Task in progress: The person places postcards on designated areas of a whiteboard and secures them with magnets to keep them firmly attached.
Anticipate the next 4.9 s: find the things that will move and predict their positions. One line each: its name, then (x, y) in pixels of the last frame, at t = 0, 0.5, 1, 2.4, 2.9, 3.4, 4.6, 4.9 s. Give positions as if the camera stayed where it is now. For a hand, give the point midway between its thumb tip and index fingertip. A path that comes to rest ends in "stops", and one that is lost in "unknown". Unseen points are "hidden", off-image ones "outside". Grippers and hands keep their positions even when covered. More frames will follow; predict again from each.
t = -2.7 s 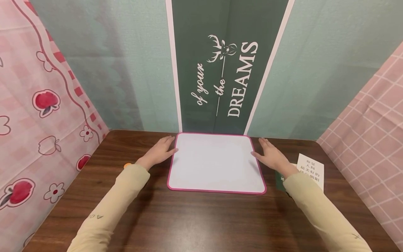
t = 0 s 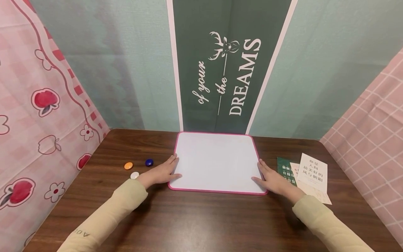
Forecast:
pink-framed whiteboard: (217, 162) (217, 165) (217, 168) (217, 184) (218, 188) (217, 193) stops
left hand: (183, 168) (182, 171) (180, 175) (175, 194) (175, 200) (174, 206) stops
right hand: (260, 172) (259, 175) (260, 179) (265, 197) (267, 202) (269, 207) (277, 192) (286, 183)

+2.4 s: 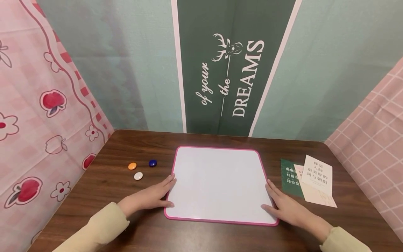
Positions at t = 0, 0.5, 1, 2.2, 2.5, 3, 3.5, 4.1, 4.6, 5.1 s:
pink-framed whiteboard: (220, 185) (221, 189) (220, 194) stops
left hand: (178, 195) (178, 200) (177, 207) stops
right hand: (269, 198) (270, 204) (272, 209) (280, 193) (290, 184) (306, 176) (316, 171) (328, 170) unknown

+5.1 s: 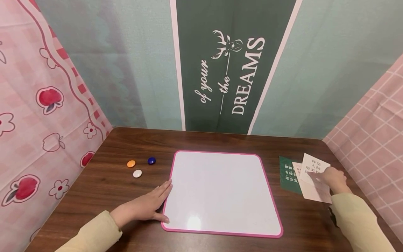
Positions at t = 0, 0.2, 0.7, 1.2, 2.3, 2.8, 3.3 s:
white postcard with gray text: (316, 171) (316, 171) (315, 171) (314, 172) (316, 172) (315, 168) (305, 166)

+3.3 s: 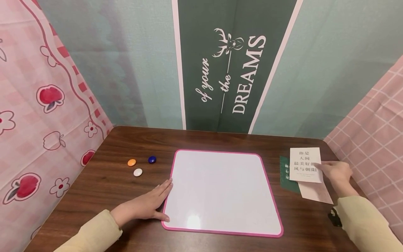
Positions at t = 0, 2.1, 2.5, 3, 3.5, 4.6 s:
white postcard with gray text: (305, 165) (269, 169) (261, 170) (251, 172) (240, 173) (216, 178)
right hand: (330, 165) (288, 168) (279, 169) (267, 170) (256, 170) (231, 178)

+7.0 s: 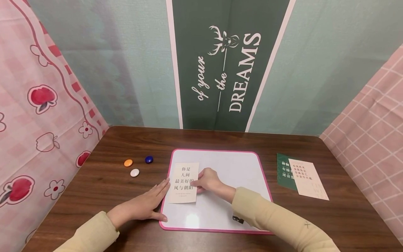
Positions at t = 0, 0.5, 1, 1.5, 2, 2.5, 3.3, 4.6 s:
right hand: (198, 186) (199, 187) (201, 183) (213, 182) (230, 182) (247, 184) (261, 188) (264, 192)

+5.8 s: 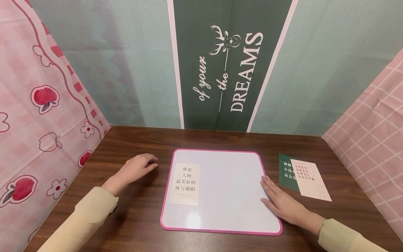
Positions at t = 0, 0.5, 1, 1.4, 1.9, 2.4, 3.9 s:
blue round magnet: (150, 159) (150, 159) (151, 159) (150, 159) (151, 159) (153, 160) (170, 155)
left hand: (159, 164) (155, 155) (152, 155) (151, 158) (152, 159) (153, 160) (172, 153)

